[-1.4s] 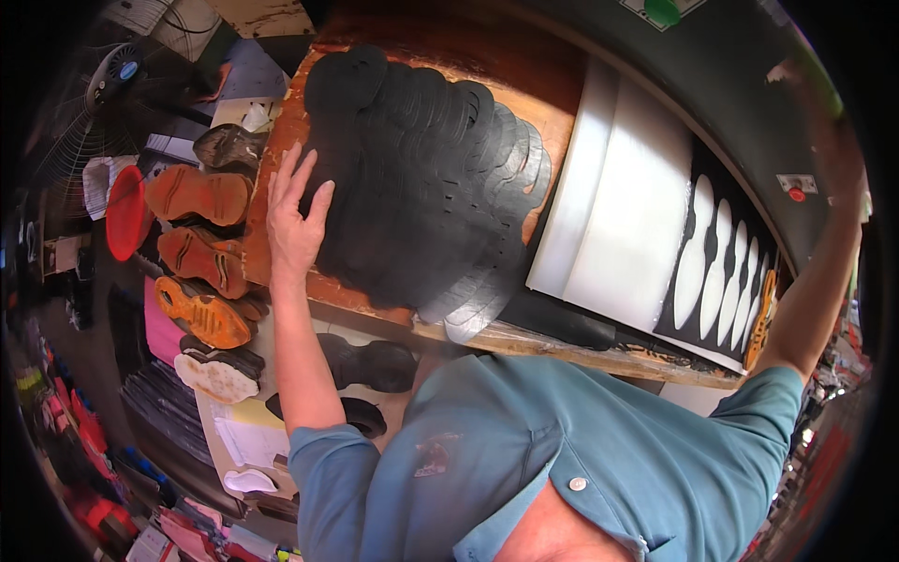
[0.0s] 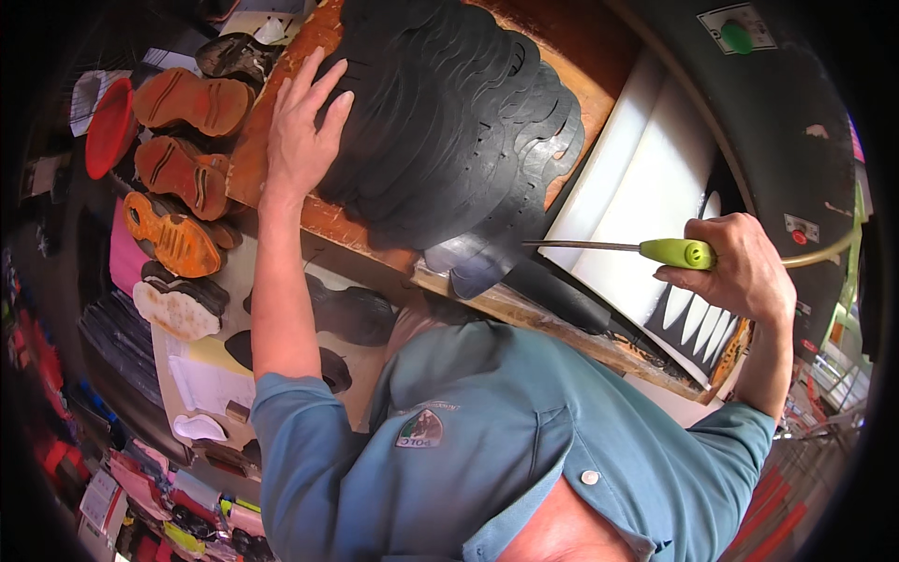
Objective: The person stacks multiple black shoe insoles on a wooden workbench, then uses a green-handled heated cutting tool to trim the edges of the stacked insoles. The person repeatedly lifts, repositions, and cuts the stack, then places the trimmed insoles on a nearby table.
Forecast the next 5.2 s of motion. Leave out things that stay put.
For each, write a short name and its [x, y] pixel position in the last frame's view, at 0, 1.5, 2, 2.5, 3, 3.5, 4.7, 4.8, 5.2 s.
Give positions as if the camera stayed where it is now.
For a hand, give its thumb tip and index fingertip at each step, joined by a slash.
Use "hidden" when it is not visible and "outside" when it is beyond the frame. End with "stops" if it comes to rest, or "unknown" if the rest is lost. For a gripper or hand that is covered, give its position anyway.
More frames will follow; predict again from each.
stack of black slotted insoles: [442, 133] [442, 133] [442, 133] [440, 130] [420, 94] [427, 129] [460, 107] [463, 104] [440, 128]
left hand: [345, 96]/[344, 61] [333, 117]/[338, 81] [342, 115]/[337, 73] [351, 114]/[337, 70] [384, 92]/[354, 65] [392, 149]/[377, 113] [411, 170]/[427, 70] [415, 174]/[430, 79] [381, 192]/[394, 96]

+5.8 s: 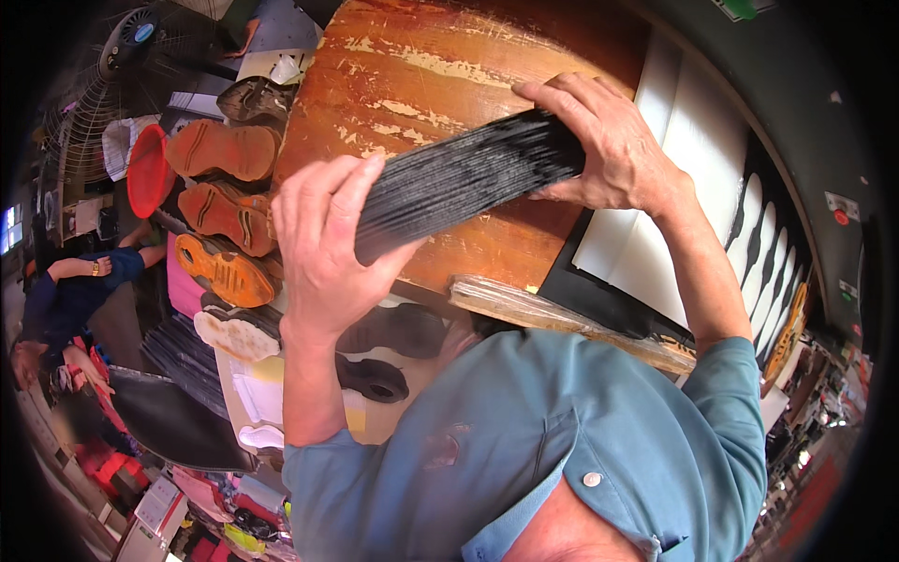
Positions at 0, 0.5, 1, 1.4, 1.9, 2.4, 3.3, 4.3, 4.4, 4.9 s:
stack of black slotted insoles: [466, 176] [466, 181] [434, 178] [430, 186] [459, 186] [444, 186] [436, 200] [466, 412] [453, 425] [351, 491]
left hand: [407, 232]/[373, 153] [424, 253]/[377, 157] [417, 232]/[344, 143] [409, 231]/[338, 156] [420, 247]/[351, 162] [403, 243]/[341, 162] [414, 244]/[369, 181] [401, 426]/[391, 398] [401, 437]/[386, 411] [304, 479]/[303, 467]
right hand: [548, 186]/[527, 91] [536, 223]/[518, 93] [504, 193]/[455, 115] [511, 190]/[451, 126] [541, 236]/[533, 96] [540, 215]/[520, 117] [528, 196]/[494, 128] [533, 411]/[497, 364] [514, 424]/[483, 381] [375, 493]/[374, 457]

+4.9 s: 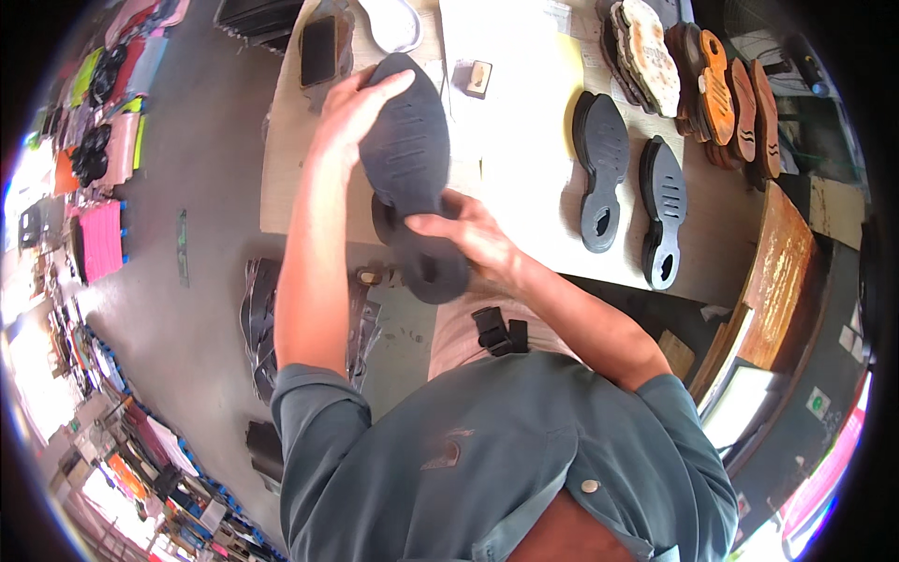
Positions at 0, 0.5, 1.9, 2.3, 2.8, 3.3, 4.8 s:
stack of black slotted insoles: [412, 176] [381, 148] [510, 161] stops
stack of black insoles with heel holes: [600, 169] [600, 169] [586, 170] [589, 173] [610, 178] [721, 242] [762, 370]
left hand: [409, 75]/[402, 75] [398, 84]/[392, 87] [558, 144]/[553, 161] [564, 150]/[561, 160] [580, 156]/[569, 158] [692, 244]/[682, 205] [741, 328]/[759, 304]
right hand: [417, 226]/[430, 203] [371, 196]/[414, 180] [580, 157]/[586, 168] [573, 161]/[589, 172] [601, 176]/[610, 165] [690, 267]/[711, 248] [711, 377]/[731, 375]

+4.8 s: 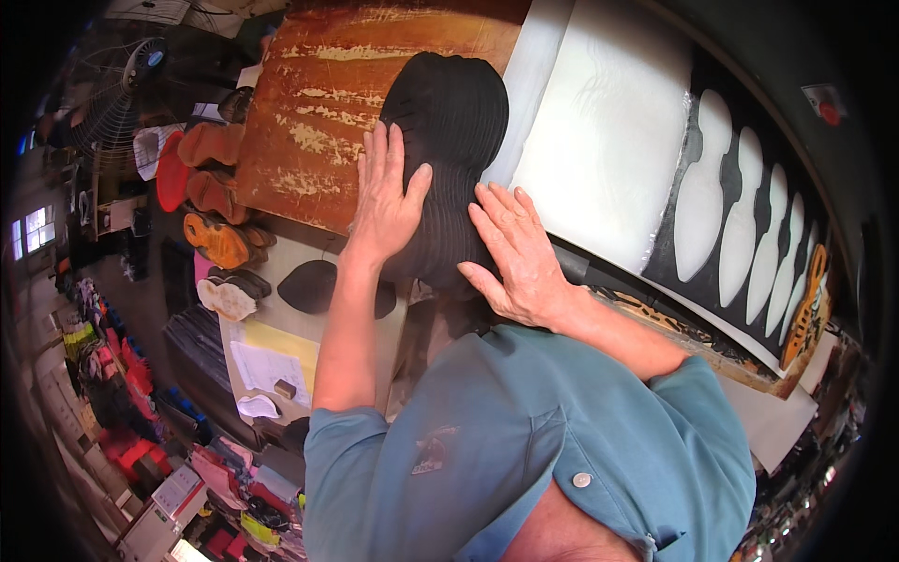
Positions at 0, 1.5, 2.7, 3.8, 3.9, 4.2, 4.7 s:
stack of black insoles with heel holes: [442, 166] [363, 158] [402, 157] stops
green-handled tool with metal nozzle and hose: hidden hidden [654, 189] [618, 208] [619, 207] [645, 200] [651, 216]
left hand: [422, 169]/[388, 125] [385, 140]/[375, 103] [391, 133]/[365, 96] [395, 140]/[361, 92] [393, 139]/[358, 91] [401, 147]/[363, 92] [392, 144]/[347, 91]

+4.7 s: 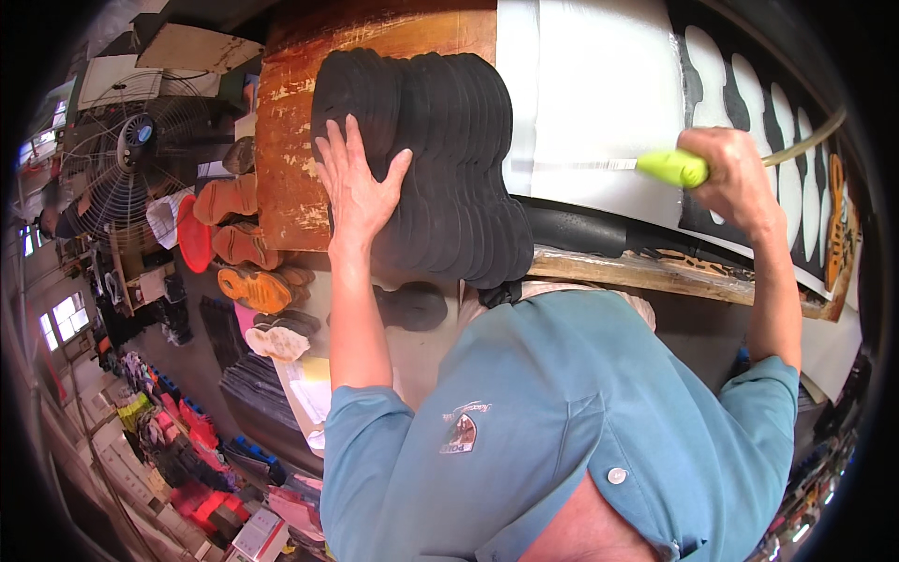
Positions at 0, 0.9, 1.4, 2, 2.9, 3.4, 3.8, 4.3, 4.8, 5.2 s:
stack of black insoles with heel holes: [424, 166] [424, 166] [394, 164] [386, 159] [396, 156] stops
green-handled tool with metal nozzle and hose: [673, 167] [662, 191] [590, 167] [493, 137] [596, 147] [559, 129] [606, 144] [586, 121] [628, 149] [637, 172]
left hand: [406, 156]/[347, 117] [368, 151]/[321, 129] [336, 154]/[312, 130] [307, 147]/[296, 126] [344, 145]/[302, 116] [361, 149]/[318, 113] [357, 148]/[315, 114] [355, 147]/[312, 113] [363, 150]/[317, 119] [371, 150]/[315, 119]
right hand: [689, 166]/[693, 160] [684, 184]/[688, 181] [612, 162]/[614, 153] [522, 127]/[519, 121] [615, 140]/[621, 134] [581, 119]/[588, 120] [620, 142]/[630, 141] [605, 119]/[611, 120] [643, 148]/[652, 146] [656, 168]/[666, 173]

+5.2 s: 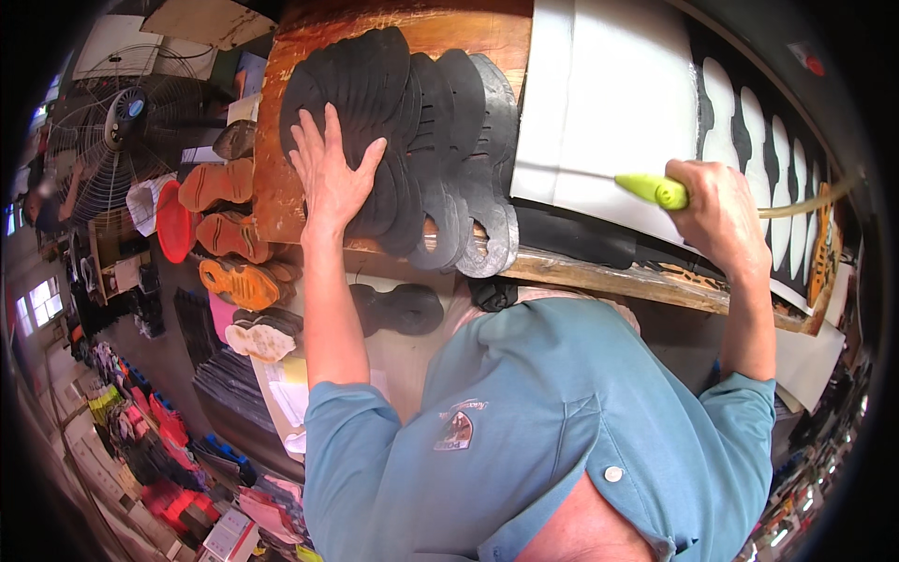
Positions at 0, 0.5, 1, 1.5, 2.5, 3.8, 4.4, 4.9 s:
stack of black insoles with heel holes: [407, 152] [404, 148] [398, 144] [403, 147] [395, 147] [406, 145] [395, 141] [387, 139]
green-handled tool with metal nozzle and hose: [653, 190] [612, 172] [512, 106] [591, 161] [524, 204] [649, 190] [607, 142] [496, 57]
left hand: [382, 143]/[325, 105] [338, 122]/[303, 101] [317, 121]/[304, 96] [335, 122]/[306, 96] [287, 127]/[301, 97] [326, 119]/[299, 94] [309, 118]/[303, 92] [318, 116]/[303, 90]
right hand: [671, 187]/[680, 192] [638, 172]/[640, 170] [534, 106]/[536, 98] [603, 160]/[612, 153] [557, 195]/[555, 189] [661, 185]/[672, 176] [614, 149]/[623, 144] [495, 70]/[509, 60]

